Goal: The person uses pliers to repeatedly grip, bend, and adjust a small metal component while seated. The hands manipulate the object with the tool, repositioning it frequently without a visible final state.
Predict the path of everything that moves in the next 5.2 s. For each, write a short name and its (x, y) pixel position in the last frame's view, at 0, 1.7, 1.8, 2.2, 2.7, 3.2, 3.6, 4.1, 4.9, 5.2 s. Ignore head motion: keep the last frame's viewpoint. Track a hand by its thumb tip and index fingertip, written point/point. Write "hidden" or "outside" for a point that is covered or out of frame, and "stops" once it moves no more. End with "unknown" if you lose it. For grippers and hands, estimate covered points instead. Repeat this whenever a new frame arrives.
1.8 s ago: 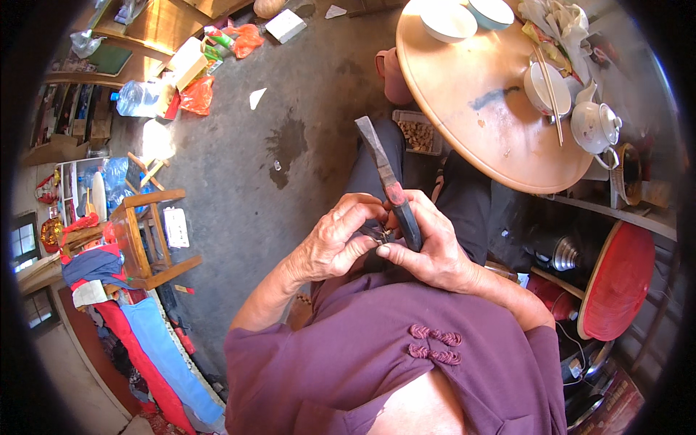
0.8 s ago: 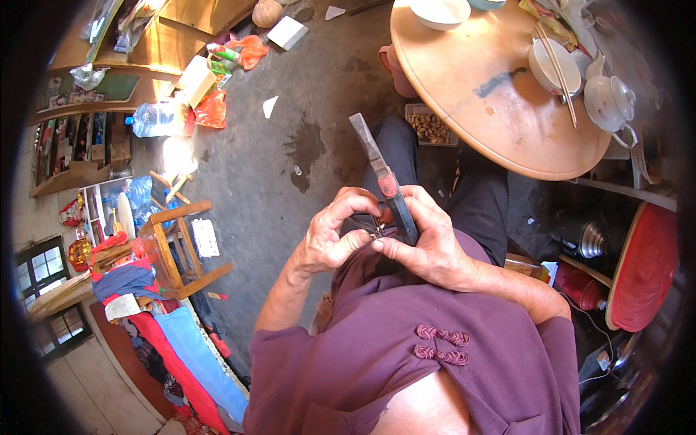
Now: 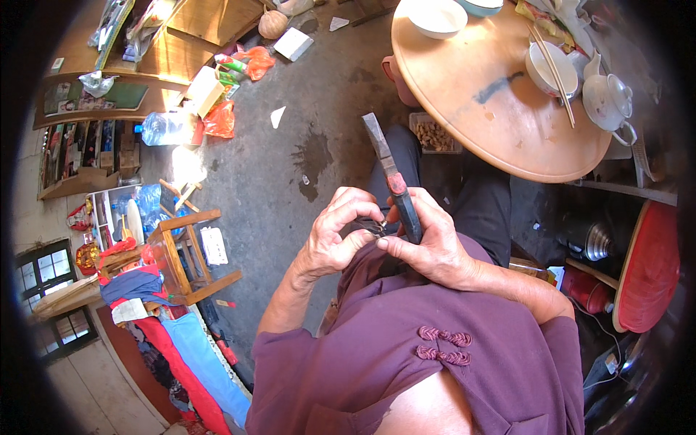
pliers with black and red handles: (395, 183) (432, 249) (433, 248) (423, 230) (421, 225) (426, 227) (426, 227) (428, 228) (437, 191) (449, 191)
small metal component: (376, 227) (312, 228) (313, 229) (325, 231) (331, 229) (336, 229) (339, 229) (342, 234) (343, 219) (340, 218)
left hand: (374, 237)/(375, 220) (300, 241)/(321, 221) (299, 242)/(321, 222) (320, 247)/(335, 225) (330, 243)/(340, 226) (334, 243)/(345, 225) (336, 243)/(345, 223) (340, 248)/(348, 221) (346, 228)/(349, 215) (342, 228)/(347, 216)
right hand: (380, 247)/(390, 219) (478, 286)/(444, 281) (478, 287)/(442, 283) (475, 270)/(439, 259) (467, 263)/(435, 248) (471, 262)/(442, 247) (469, 262)/(440, 246) (474, 254)/(443, 237) (485, 234)/(451, 217) (495, 216)/(478, 198)

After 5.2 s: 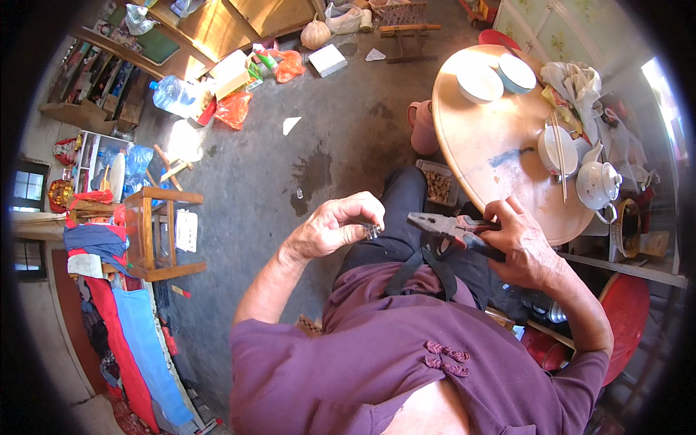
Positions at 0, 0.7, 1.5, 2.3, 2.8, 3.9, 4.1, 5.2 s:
pliers with black and red handles: (461, 232) (445, 259) (435, 257) (429, 241) (432, 250) (452, 263) (452, 263) (438, 280)
small metal component: (372, 231) (369, 224) (360, 215) (364, 210) (372, 220) (385, 251) (385, 254) (362, 233)
left hand: (373, 239)/(376, 231) (367, 230)/(378, 224) (344, 207)/(371, 215) (350, 198)/(383, 195) (360, 211)/(391, 205) (379, 252)/(389, 260) (381, 258)/(388, 260) (362, 240)/(362, 221)
right hand: (494, 259)/(484, 242) (471, 299)/(460, 295) (460, 303)/(437, 288) (452, 292)/(432, 275) (457, 298)/(435, 283) (492, 293)/(471, 282) (494, 291)/(475, 279) (462, 317)/(444, 296)

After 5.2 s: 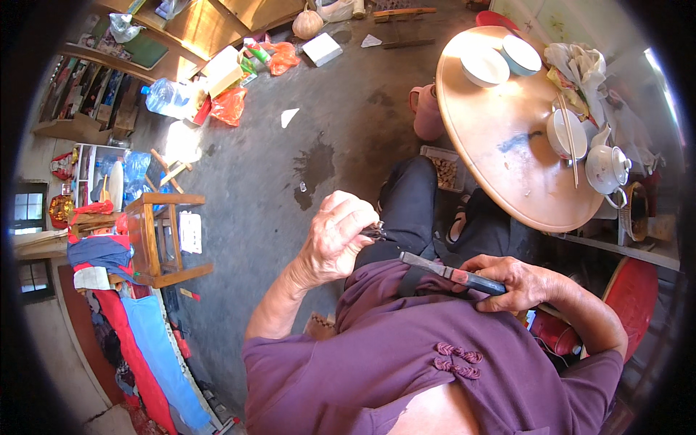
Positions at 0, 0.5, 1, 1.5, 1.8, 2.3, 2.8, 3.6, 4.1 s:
pliers with black and red handles: (454, 275) (451, 258) (446, 255) (452, 257) (454, 256) (454, 256) (449, 232) (450, 236) (448, 263)
small metal component: (373, 232) (373, 215) (377, 219) (386, 231) (389, 227) (388, 227) (391, 219) (368, 196) (368, 197)
left hand: (373, 239)/(372, 220) (366, 218)/(367, 201) (366, 220)/(370, 202) (370, 234)/(379, 218) (370, 235)/(381, 215) (369, 236)/(381, 215) (380, 223)/(386, 206) (362, 206)/(358, 185) (361, 205)/(358, 186)
right hand: (480, 313)/(460, 291) (477, 309)/(445, 287) (473, 311)/(441, 283) (478, 306)/(450, 287) (481, 307)/(455, 288) (478, 307)/(458, 296) (465, 288)/(451, 282) (483, 274)/(472, 260) (478, 314)/(455, 304)

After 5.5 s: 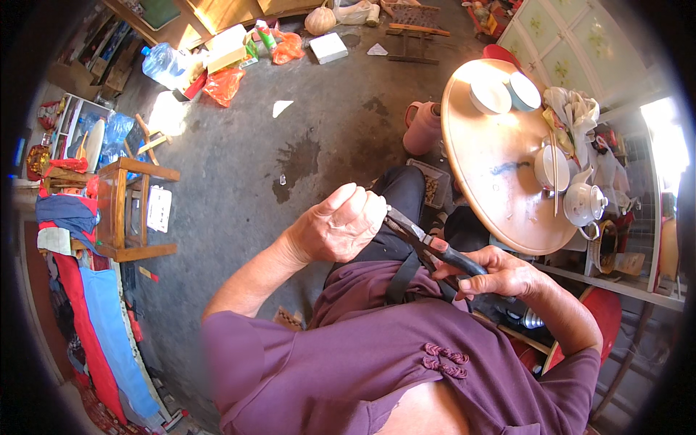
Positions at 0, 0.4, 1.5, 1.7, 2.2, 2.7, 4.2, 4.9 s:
pliers with black and red handles: (435, 246) (438, 250) (438, 232) (446, 232) (434, 199) (434, 205) (445, 198) (450, 184)
small metal component: (387, 210) (389, 214) (382, 194) (382, 192) (405, 205) (420, 221) (426, 220) (429, 203)
left hand: (365, 223)/(380, 203) (367, 224)/(382, 206) (371, 202)/(378, 181) (372, 200)/(377, 179) (386, 212)/(396, 194) (401, 223)/(414, 208) (409, 207)/(427, 185) (411, 198)/(430, 184)
right hand: (457, 289)/(435, 274) (458, 292)/(437, 283) (457, 274)/(440, 272) (463, 277)/(443, 267) (428, 206)/(414, 228) (425, 195)/(417, 226) (433, 203)/(430, 231) (439, 204)/(441, 224)

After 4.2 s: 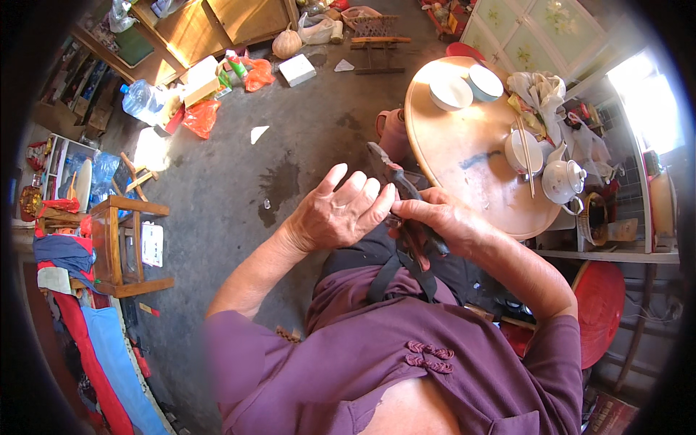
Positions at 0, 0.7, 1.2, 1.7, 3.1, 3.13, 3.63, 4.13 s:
pliers with black and red handles: (407, 196) (410, 182) (410, 167) (437, 159) (431, 203) stops
small metal component: (391, 220) (393, 203) (393, 191) (348, 151) (355, 152) (355, 153) (363, 155) (365, 159)
left hand: (375, 210)/(387, 187) (375, 201)/(389, 185) (366, 185)/(378, 163) (341, 162)/(336, 134) (330, 153)/(346, 127) (330, 154)/(346, 129) (338, 153)/(355, 130) (342, 156)/(359, 137)
right hand: (394, 202)/(398, 230) (401, 202)/(408, 221) (393, 174)/(400, 194) (455, 213)/(447, 196) (461, 265)/(430, 239) stops

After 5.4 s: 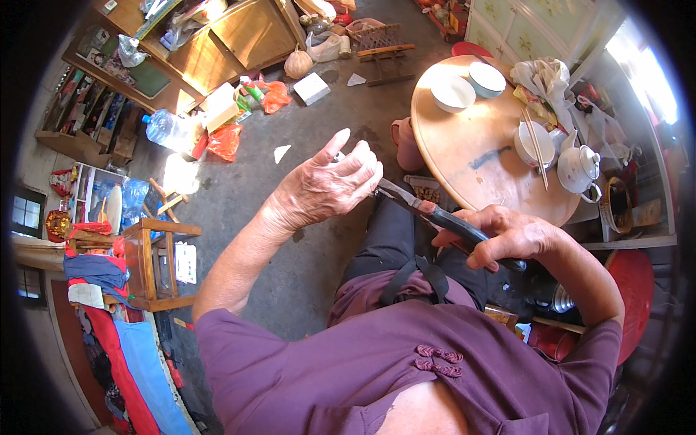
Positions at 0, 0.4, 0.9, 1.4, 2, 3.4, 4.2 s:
pliers with black and red handles: (436, 214) (438, 213) (440, 205) (456, 198) (447, 191) (465, 183) (431, 229)
small metal component: (373, 188) (376, 187) (379, 186) (370, 193) (381, 208) (370, 193) (387, 223)
left hand: (357, 184)/(372, 166) (365, 185)/(377, 167) (362, 185)/(374, 167) (353, 189)/(375, 176) (364, 200)/(380, 186) (359, 199)/(362, 185) (383, 230)/(382, 221)
right hand: (471, 269)/(440, 248) (472, 266)/(442, 247) (475, 262)/(447, 241) (510, 227)/(478, 203) (503, 193)/(483, 181) (474, 241)/(458, 215) (439, 263)/(437, 256)

